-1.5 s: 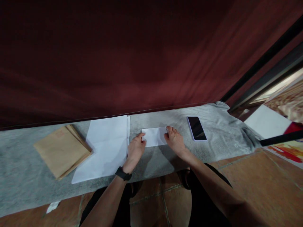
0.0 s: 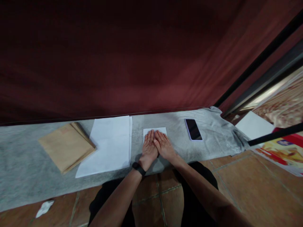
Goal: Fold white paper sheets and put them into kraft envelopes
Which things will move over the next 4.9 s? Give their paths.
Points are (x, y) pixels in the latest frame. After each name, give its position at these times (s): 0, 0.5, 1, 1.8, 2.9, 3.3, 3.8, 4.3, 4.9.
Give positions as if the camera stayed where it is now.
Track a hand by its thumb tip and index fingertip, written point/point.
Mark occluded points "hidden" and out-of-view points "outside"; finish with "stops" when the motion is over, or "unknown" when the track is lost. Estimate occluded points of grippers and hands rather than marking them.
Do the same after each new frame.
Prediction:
left hand: (155, 143)/(157, 133) (152, 143)/(149, 133) (154, 141)/(152, 131) (153, 138)/(148, 130) (155, 153)/(151, 142) (158, 146)/(159, 137) (154, 138)/(150, 130) (153, 141)/(148, 133) (155, 140)/(156, 131)
right hand: (155, 142)/(154, 134) (162, 142)/(163, 132) (163, 139)/(163, 131) (163, 137)/(165, 128) (164, 148)/(166, 137) (160, 142)/(158, 134) (163, 135)/(163, 128) (166, 133)/(165, 129) (157, 141)/(156, 133)

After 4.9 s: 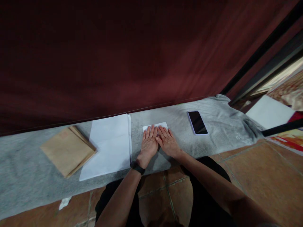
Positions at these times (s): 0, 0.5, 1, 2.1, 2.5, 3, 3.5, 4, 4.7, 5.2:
left hand: (156, 138)/(157, 128) (153, 138)/(149, 129) (158, 145)/(155, 134) (162, 152)/(155, 139) (157, 153)/(148, 142) (159, 139)/(158, 130) (156, 136)/(151, 128) (152, 137)/(153, 127) (155, 136)/(150, 127) (160, 141)/(159, 131)
right hand: (158, 139)/(157, 130) (164, 137)/(164, 127) (165, 137)/(165, 127) (161, 148)/(161, 136) (164, 147)/(165, 135) (160, 136)/(159, 129) (161, 133)/(162, 125) (155, 136)/(154, 128) (161, 134)/(163, 124) (165, 133)/(165, 124)

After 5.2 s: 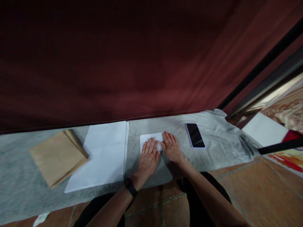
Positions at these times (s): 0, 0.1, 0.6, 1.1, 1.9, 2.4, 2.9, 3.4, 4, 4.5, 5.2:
folded white paper sheet: (152, 142) (152, 142) (153, 142) (153, 141) (147, 135) (153, 143) (156, 145) stops
left hand: (157, 152)/(156, 141) (159, 154)/(160, 143) (159, 151)/(159, 144) (160, 151)/(158, 143) (144, 135)/(147, 134) (146, 146)/(141, 139) (149, 149)/(144, 139) (147, 150)/(144, 144) (157, 154)/(151, 142) (153, 153)/(152, 142) (149, 150)/(146, 141)
right hand: (163, 143)/(163, 134) (163, 143)/(163, 134) (166, 139)/(165, 137) (166, 139)/(164, 142) (159, 137)/(156, 138) (164, 139)/(164, 141) (168, 138)/(167, 132) (153, 151)/(152, 141) (158, 148)/(157, 139) (156, 150)/(154, 140) (160, 148)/(161, 138)

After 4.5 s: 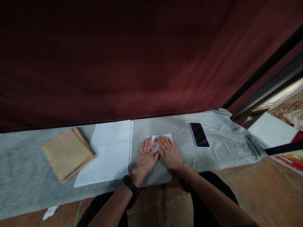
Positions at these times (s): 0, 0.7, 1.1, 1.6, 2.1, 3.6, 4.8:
left hand: (157, 151)/(156, 141) (153, 149)/(150, 139) (149, 150)/(146, 139) (164, 157)/(159, 145) (159, 157)/(157, 146) (159, 147)/(156, 138) (153, 150)/(149, 139)
right hand: (160, 149)/(158, 139) (164, 146)/(165, 136) (166, 145)/(167, 135) (167, 145)/(168, 135) (160, 150)/(160, 140) (166, 147)/(167, 138) (166, 146)/(166, 136)

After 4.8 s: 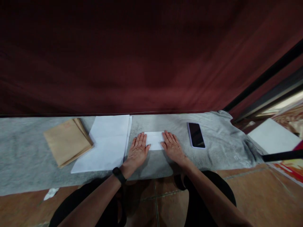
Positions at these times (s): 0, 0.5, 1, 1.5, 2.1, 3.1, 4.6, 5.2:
folded white paper sheet: (156, 141) (154, 142) (149, 145) (150, 145) (154, 142) (154, 143) (159, 145) (159, 145)
kraft envelope: (66, 142) (66, 142) (66, 142) (66, 142) (66, 142) (66, 142) (105, 123) (136, 132)
left hand: (148, 146)/(146, 135) (159, 162)/(158, 147) (160, 163)/(157, 151) (160, 163)/(158, 151) (156, 163)/(150, 147) (152, 144)/(148, 135) (127, 131)/(121, 134) (149, 142)/(147, 143)
right hand: (162, 143)/(163, 134) (163, 143)/(164, 134) (152, 149)/(148, 142) (153, 146)/(151, 137) (166, 156)/(166, 144) (160, 145)/(160, 135) (159, 137)/(158, 132) (155, 136)/(154, 136)

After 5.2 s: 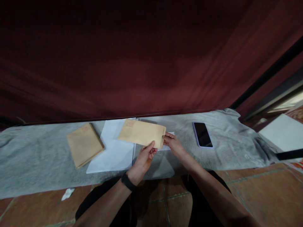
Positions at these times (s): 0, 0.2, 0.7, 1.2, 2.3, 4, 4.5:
kraft envelope: (143, 133) (147, 136) (146, 136) (148, 140) (151, 144) (155, 153) (162, 151)
left hand: (156, 142)/(153, 144) (157, 144)/(155, 144) (158, 153)/(159, 135) (153, 153)/(154, 130) (159, 154)/(161, 135) (161, 163)/(173, 150) (152, 156)/(165, 143)
right hand: (162, 137)/(160, 136) (161, 139)/(159, 137) (162, 139)/(162, 138) (163, 140)/(161, 139) (170, 143)/(165, 140) (155, 158)/(151, 147) (158, 153)/(151, 143)

